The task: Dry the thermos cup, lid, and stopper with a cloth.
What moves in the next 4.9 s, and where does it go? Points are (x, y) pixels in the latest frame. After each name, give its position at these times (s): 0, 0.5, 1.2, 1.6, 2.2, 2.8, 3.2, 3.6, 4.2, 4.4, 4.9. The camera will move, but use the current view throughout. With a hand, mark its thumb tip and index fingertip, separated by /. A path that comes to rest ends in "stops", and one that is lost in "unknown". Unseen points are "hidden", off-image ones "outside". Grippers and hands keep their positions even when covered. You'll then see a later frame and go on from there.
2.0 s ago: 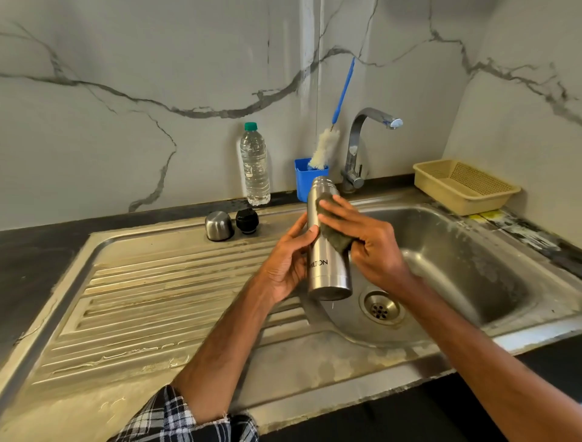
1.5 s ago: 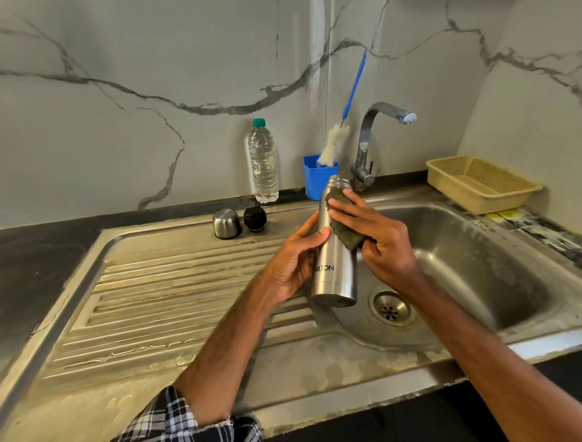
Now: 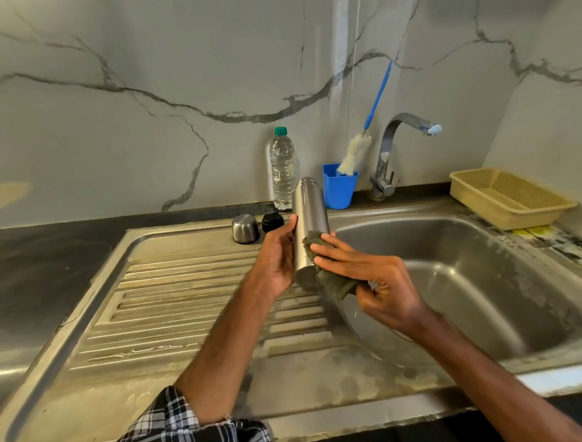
stainless steel thermos: (311, 232) (311, 227) (323, 228) (340, 239) (353, 250) (365, 265) (353, 246) (313, 231) (308, 229) (315, 229) (341, 246)
dark green cloth: (333, 272) (339, 269) (343, 266) (359, 240) (369, 231) (389, 221) (371, 233) (335, 273) (343, 259) (345, 261) (354, 252)
left hand: (305, 216)/(314, 226) (311, 224)/(317, 231) (323, 232)/(329, 233) (338, 240)/(344, 238) (352, 250)/(352, 233) (358, 264)/(355, 235) (342, 246)/(350, 247) (314, 225)/(317, 232) (310, 221)/(310, 225) (316, 222)/(320, 225) (337, 239)/(333, 221)
right hand: (345, 278)/(321, 256) (354, 272)/(327, 251) (357, 268)/(331, 253) (379, 255)/(354, 219) (384, 243)/(365, 207) (403, 233)/(383, 196) (387, 247)/(372, 207) (352, 276)/(323, 256) (361, 264)/(338, 232) (360, 262)/(336, 235) (368, 254)/(346, 229)

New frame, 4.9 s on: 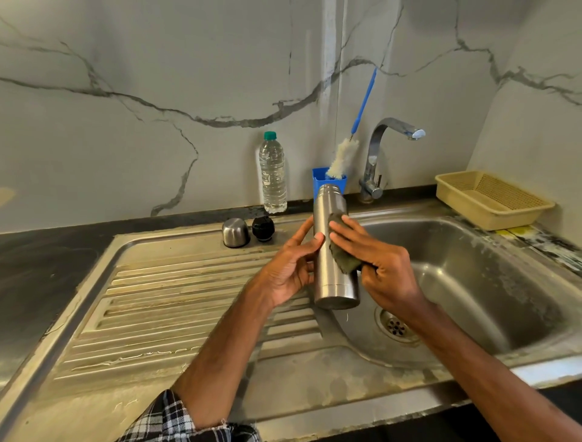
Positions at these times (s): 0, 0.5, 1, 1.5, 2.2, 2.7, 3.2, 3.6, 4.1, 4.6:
stainless steel thermos: (331, 248) (347, 266) (347, 253) (337, 252) (327, 248) (304, 232) (300, 231) (312, 233) (329, 247) (344, 264)
dark green cloth: (344, 253) (366, 231) (378, 240) (362, 244) (338, 253) (328, 264) (321, 276) (332, 264) (338, 254) (368, 225)
left hand: (327, 241)/(323, 224) (343, 256)/(338, 227) (339, 244)/(347, 244) (337, 244)/(340, 246) (323, 234)/(328, 247) (299, 226)/(305, 231) (294, 224)/(300, 228) (308, 229)/(314, 231) (324, 240)/(321, 223) (341, 251)/(343, 234)
right hand: (357, 256)/(336, 231) (381, 237)/(364, 205) (391, 241)/(383, 204) (379, 247)/(365, 212) (355, 253)/(336, 228) (348, 266)/(321, 242) (339, 276)/(312, 256) (349, 268)/(323, 241) (354, 259)/(335, 230) (380, 240)/(368, 200)

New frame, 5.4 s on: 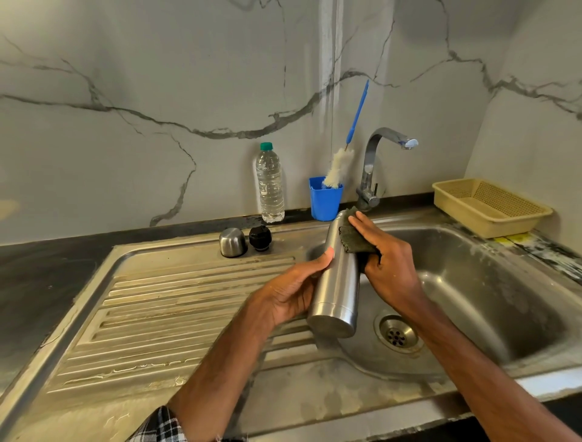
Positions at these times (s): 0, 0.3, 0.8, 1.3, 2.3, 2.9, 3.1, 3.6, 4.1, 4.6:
stainless steel thermos: (338, 275) (315, 260) (291, 241) (314, 255) (338, 271) (334, 268) (336, 267) (287, 237) (297, 239) (318, 255)
dark green cloth: (354, 237) (332, 265) (319, 284) (332, 263) (349, 247) (343, 244) (344, 244) (318, 274) (319, 282) (332, 260)
left hand: (335, 260)/(340, 268) (313, 248)/(316, 253) (284, 232)/(292, 241) (311, 246)/(315, 248) (332, 259)/(330, 231) (334, 256)/(337, 262) (335, 258)/(335, 260) (287, 231)/(291, 237) (293, 235)/(300, 242) (319, 250)/(321, 253)
right hand: (370, 257)/(357, 215) (350, 276)/(325, 240) (335, 283)/(311, 259) (349, 273)/(324, 239) (365, 255)/(344, 224) (361, 263)/(346, 223) (362, 263)/(346, 223) (337, 275)/(311, 242) (333, 278)/(308, 254) (350, 265)/(326, 233)

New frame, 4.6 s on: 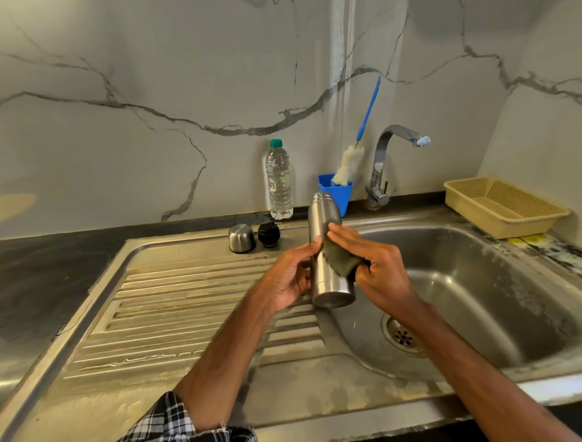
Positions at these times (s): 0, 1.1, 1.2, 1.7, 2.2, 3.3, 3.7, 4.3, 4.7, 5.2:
stainless steel thermos: (327, 251) (350, 273) (351, 269) (359, 264) (348, 242) (342, 228) (318, 227) (311, 230) (306, 234) (306, 230)
dark green cloth: (341, 256) (381, 225) (384, 230) (403, 238) (397, 221) (386, 240) (387, 237) (372, 232) (368, 234) (353, 240)
left hand: (328, 246)/(330, 249) (346, 261)/(353, 253) (346, 259)/(351, 249) (370, 272)/(357, 224) (357, 256)/(362, 199) (363, 225)/(339, 218) (328, 215)/(317, 220) (324, 214)/(308, 227) (321, 221)/(303, 232) (327, 224)/(296, 223)
right hand: (359, 262)/(336, 229) (393, 244)/(386, 199) (391, 246)/(390, 204) (403, 219)/(395, 209) (412, 229)/(390, 205) (405, 226)/(399, 204) (387, 231)/(387, 213) (370, 253)/(366, 218) (365, 255)/(365, 220) (363, 256)/(352, 217)

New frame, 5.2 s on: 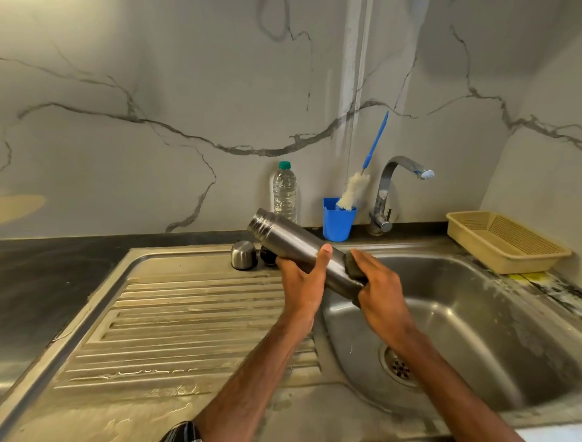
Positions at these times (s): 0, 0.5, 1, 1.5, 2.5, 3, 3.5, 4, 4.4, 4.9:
stainless steel thermos: (307, 254) (317, 255) (316, 245) (314, 250) (296, 254) (308, 250) (300, 248) (306, 253) (309, 252) (310, 250)
dark green cloth: (354, 267) (370, 307) (352, 312) (358, 297) (351, 294) (348, 313) (356, 303) (370, 283) (359, 286) (369, 306)
left hand: (329, 249)/(298, 246) (328, 252)/(312, 251) (336, 259)/(306, 236) (347, 268)/(305, 239) (318, 250)/(285, 249) (323, 248)/(302, 245) (328, 257)/(288, 237) (328, 256)/(294, 240) (330, 255)/(301, 241) (322, 250)/(304, 241)
right hand: (362, 284)/(354, 245) (381, 279)/(365, 258) (370, 300)/(355, 287) (367, 282)/(359, 274) (365, 290)/(356, 257) (359, 297)/(348, 283) (365, 285)/(358, 277) (375, 282)/(371, 264) (367, 290)/(354, 258) (375, 294)/(360, 271)

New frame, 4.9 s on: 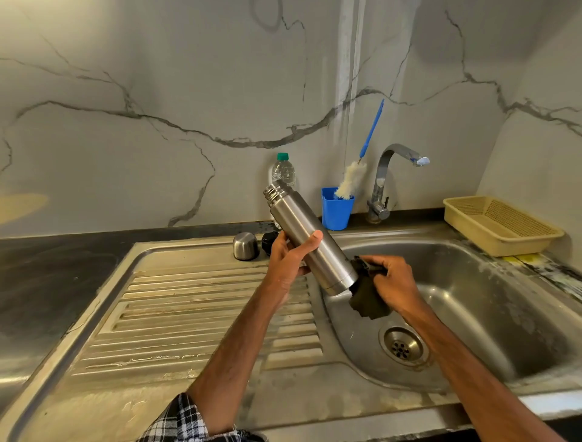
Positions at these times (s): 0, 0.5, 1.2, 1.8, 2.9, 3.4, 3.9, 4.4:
stainless steel thermos: (310, 238) (303, 233) (293, 200) (297, 207) stops
dark green cloth: (368, 291) (361, 296) (351, 278) (347, 282) (349, 281) (356, 282) (362, 291) (366, 287)
black thermos stopper: (269, 242) (269, 242) hidden hidden hidden (273, 235) (313, 277) (336, 279)
left hand: (322, 238)/(304, 230) (315, 235)/(293, 222) (312, 214)/(281, 192) (312, 220)/(283, 198) (287, 253)/(276, 237) (277, 251)/(275, 229) (330, 298)/(309, 266) (357, 291)/(340, 262)
right hand: (374, 279)/(359, 257) (373, 282)/(361, 269) (362, 267)/(359, 263) (358, 267)/(355, 265) (359, 264)/(356, 263) (367, 267)/(365, 264) (372, 284)/(373, 274) (371, 272)/(368, 271)

